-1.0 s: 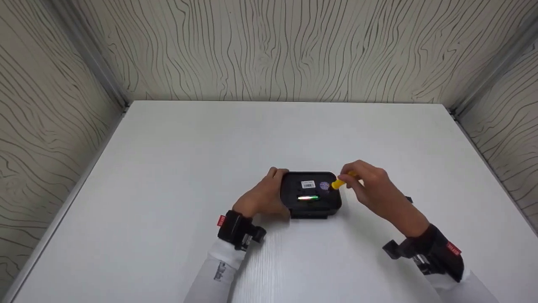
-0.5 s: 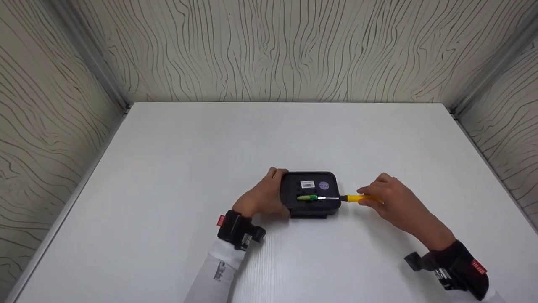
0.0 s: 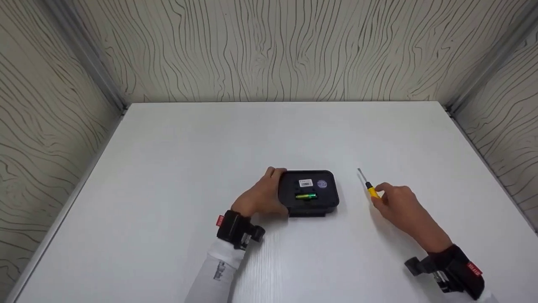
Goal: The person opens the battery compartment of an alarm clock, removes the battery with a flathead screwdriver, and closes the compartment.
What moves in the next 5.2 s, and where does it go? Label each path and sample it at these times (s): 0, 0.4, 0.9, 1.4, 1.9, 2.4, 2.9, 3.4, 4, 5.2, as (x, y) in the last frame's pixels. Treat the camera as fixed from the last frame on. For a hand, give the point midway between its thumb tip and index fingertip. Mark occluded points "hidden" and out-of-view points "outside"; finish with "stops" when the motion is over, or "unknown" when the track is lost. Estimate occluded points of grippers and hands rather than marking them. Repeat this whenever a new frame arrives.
green and gold battery: (306, 196) (306, 196) hidden hidden hidden (258, 183) (251, 189) stops
small black battery cover: (403, 196) (403, 196) (399, 196) (396, 195) (394, 195) (369, 180) (303, 194) (304, 194) (302, 194) (312, 193)
left hand: (294, 198) (296, 198) (319, 213) (322, 213) (316, 196) (264, 190) (258, 195) (304, 198) (304, 197) (312, 198)
right hand: (379, 203) (371, 204) (384, 201) (399, 204) (400, 207) (376, 195) (316, 204) (313, 209) (313, 208) (334, 196)

